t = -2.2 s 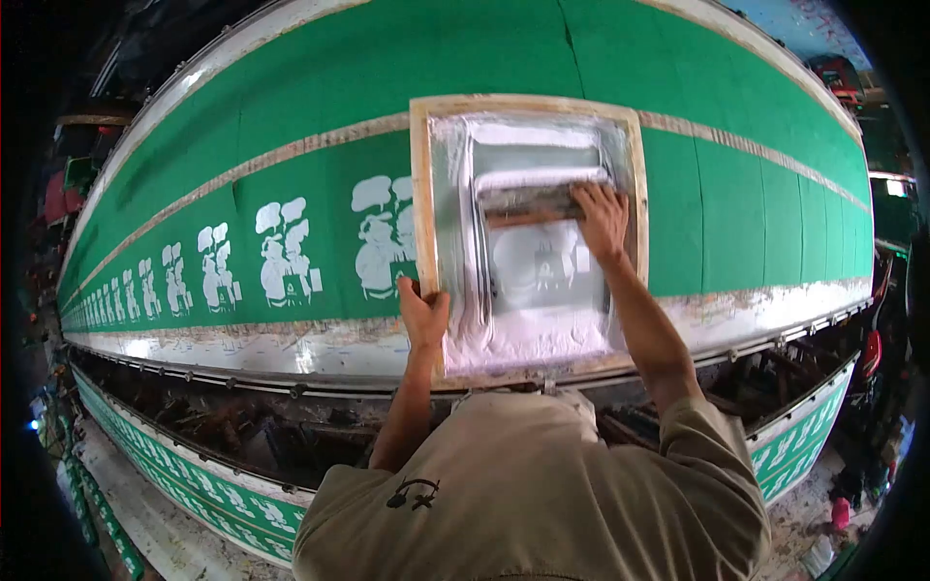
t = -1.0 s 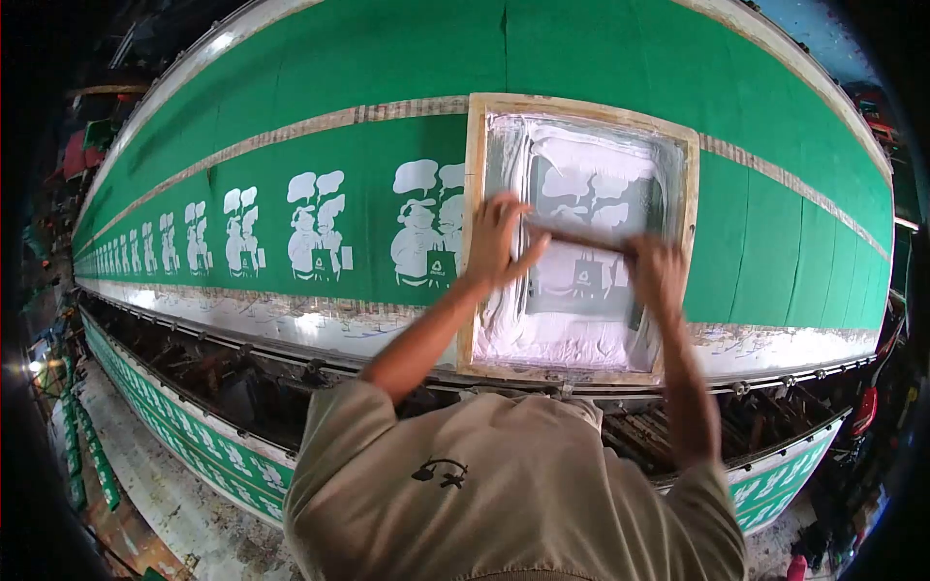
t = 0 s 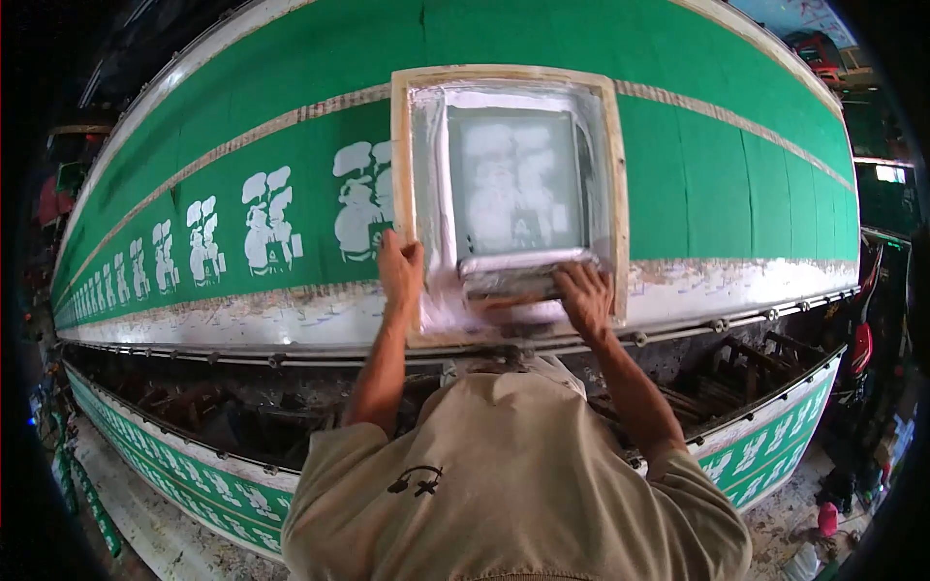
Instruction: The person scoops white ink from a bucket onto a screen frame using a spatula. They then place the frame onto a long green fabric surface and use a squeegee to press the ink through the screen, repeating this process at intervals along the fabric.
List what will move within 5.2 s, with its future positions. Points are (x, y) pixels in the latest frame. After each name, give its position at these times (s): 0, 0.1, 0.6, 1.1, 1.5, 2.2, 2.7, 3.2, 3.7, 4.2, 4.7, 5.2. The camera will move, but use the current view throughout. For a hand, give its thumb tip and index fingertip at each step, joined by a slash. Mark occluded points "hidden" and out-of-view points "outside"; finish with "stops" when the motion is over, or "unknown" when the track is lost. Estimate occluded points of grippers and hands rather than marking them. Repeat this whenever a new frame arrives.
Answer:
wooden screen printing frame: (510, 200) (506, 196) (573, 193) (637, 202) (650, 182) (646, 204) (636, 197) (722, 205) (720, 204) (720, 204) (713, 208) (725, 206)
wooden-handled squeegee: (526, 288) (521, 213) (670, 213) (695, 237) (642, 108) (655, 296) (659, 151) (778, 229) (732, 202) (735, 277) (739, 283) (765, 204)
left hand: (418, 243)/(401, 240) (418, 247)/(400, 242) (475, 211)/(455, 202) (557, 227)/(545, 211) (628, 111)/(610, 104) (563, 222)/(543, 221) (569, 222)/(547, 210) (689, 219)/(678, 212) (735, 203)/(719, 182) (732, 283)/(720, 270) (673, 227)/(668, 223) (686, 222)/(676, 212)
right hand: (566, 284)/(559, 271) (563, 215)/(556, 198) (659, 239)/(662, 222) (697, 270)/(704, 253) (669, 125)/(667, 118) (685, 293)/(680, 289) (688, 168)/(689, 158) (775, 250)/(773, 240) (759, 213)/(757, 202) (745, 279)/(749, 267) (756, 276)/(756, 268) (773, 225)/(777, 216)

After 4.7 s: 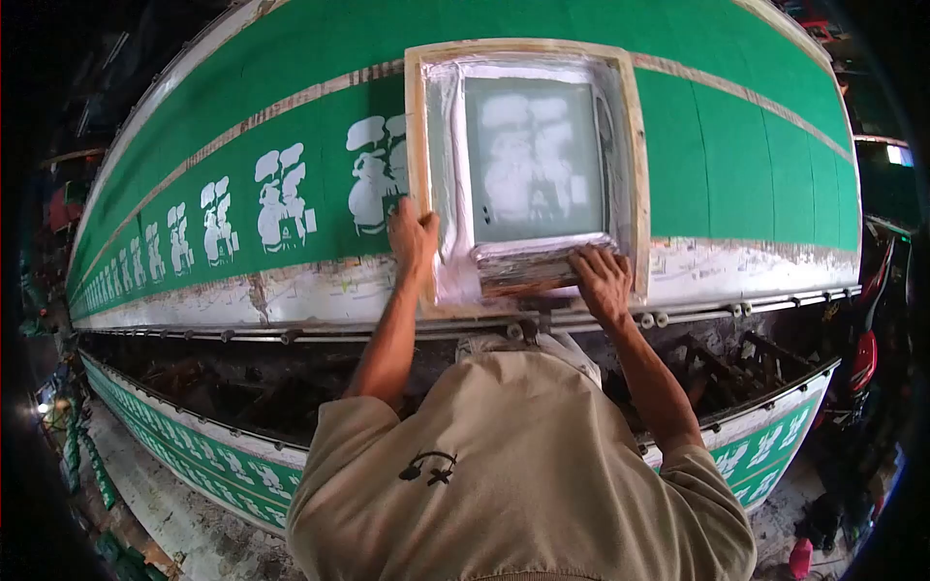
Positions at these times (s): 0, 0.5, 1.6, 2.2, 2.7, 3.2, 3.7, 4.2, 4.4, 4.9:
wooden screen printing frame: (527, 174) (535, 169) (668, 158) (672, 186) (653, 171) (734, 176) (740, 185) stops
wooden-handled squeegee: (538, 275) (611, 156) (662, 95) (675, 274) (666, 116) (785, 194) (768, 212) (757, 227) (764, 269) (757, 201)
left hand: (425, 210)/(410, 208) (434, 202)/(413, 193) (643, 94)/(628, 83) (597, 198)/(575, 197) (586, 197)/(562, 185) (705, 189)/(692, 178) (738, 202)/(725, 177) (750, 235)/(740, 218) (756, 275)/(745, 260) (707, 211)/(697, 208)
right hand: (580, 264)/(575, 252) (630, 186)/(641, 172) (683, 105)/(686, 101) (705, 271)/(706, 269) (697, 129)/(694, 120) (785, 220)/(784, 209) (783, 234)/(785, 224) (768, 235)/(771, 230) (775, 266)/(777, 262) (775, 208)/(774, 196)

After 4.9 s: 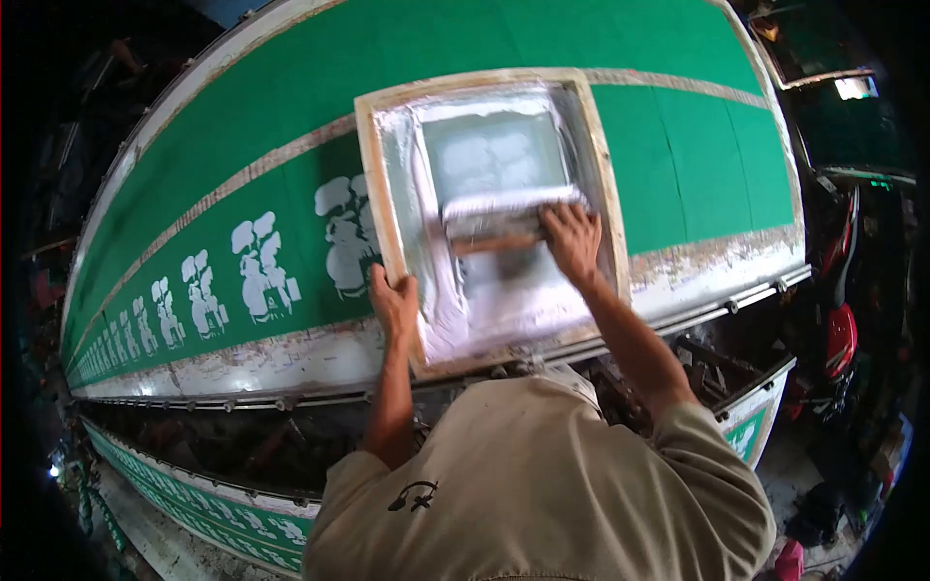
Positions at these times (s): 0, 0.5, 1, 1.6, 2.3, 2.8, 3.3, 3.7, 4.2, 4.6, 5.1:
wooden screen printing frame: (493, 215) (553, 192) (623, 198) (635, 189) (624, 195) (632, 188) (712, 185) (706, 182) (706, 182) (692, 182) (693, 183)
wooden-handled squeegee: (507, 231) (645, 201) (691, 217) (632, 172) (655, 269) (691, 192) (767, 207) (732, 158) (741, 263) (741, 280) (725, 140)
left hand: (406, 278)/(391, 278) (466, 235)/(444, 231) (551, 236)/(534, 226) (612, 180)/(596, 167) (553, 240)/(535, 240) (565, 228)/(548, 223) (671, 215)/(661, 206) (729, 160)/(719, 143) (738, 269)/(724, 258) (664, 217)/(656, 213) (673, 211)/(657, 202)
right hand: (550, 228)/(543, 213) (657, 234)/(655, 217) (701, 241)/(701, 224) (653, 175)/(663, 169) (684, 261)/(680, 249) (711, 217)/(710, 203) (770, 232)/(767, 216) (743, 166)/(742, 159) (749, 258)/(752, 252) (758, 269)/(757, 264) (747, 154)/(746, 154)

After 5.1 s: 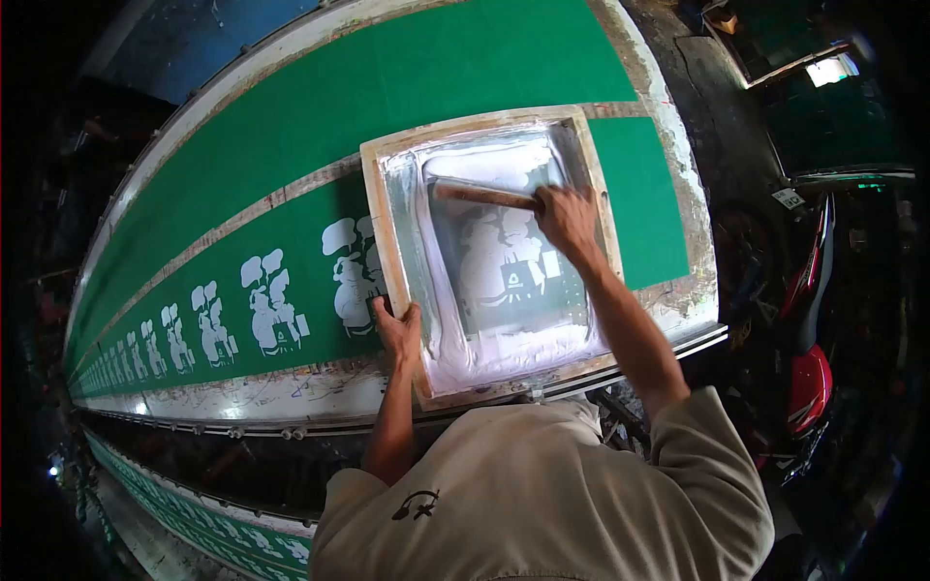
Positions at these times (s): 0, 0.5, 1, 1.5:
wooden screen printing frame: (493, 250) (609, 215) (609, 224) (609, 224)
wooden-handled squeegee: (497, 195) (695, 224) (638, 228) (646, 308)
left hand: (411, 305)/(389, 298) (555, 266)/(533, 259) (611, 239)/(589, 208) (625, 319)/(610, 304)
right hand: (541, 205)/(543, 204) (705, 257)/(704, 242) (674, 236)/(672, 227) (665, 307)/(672, 294)

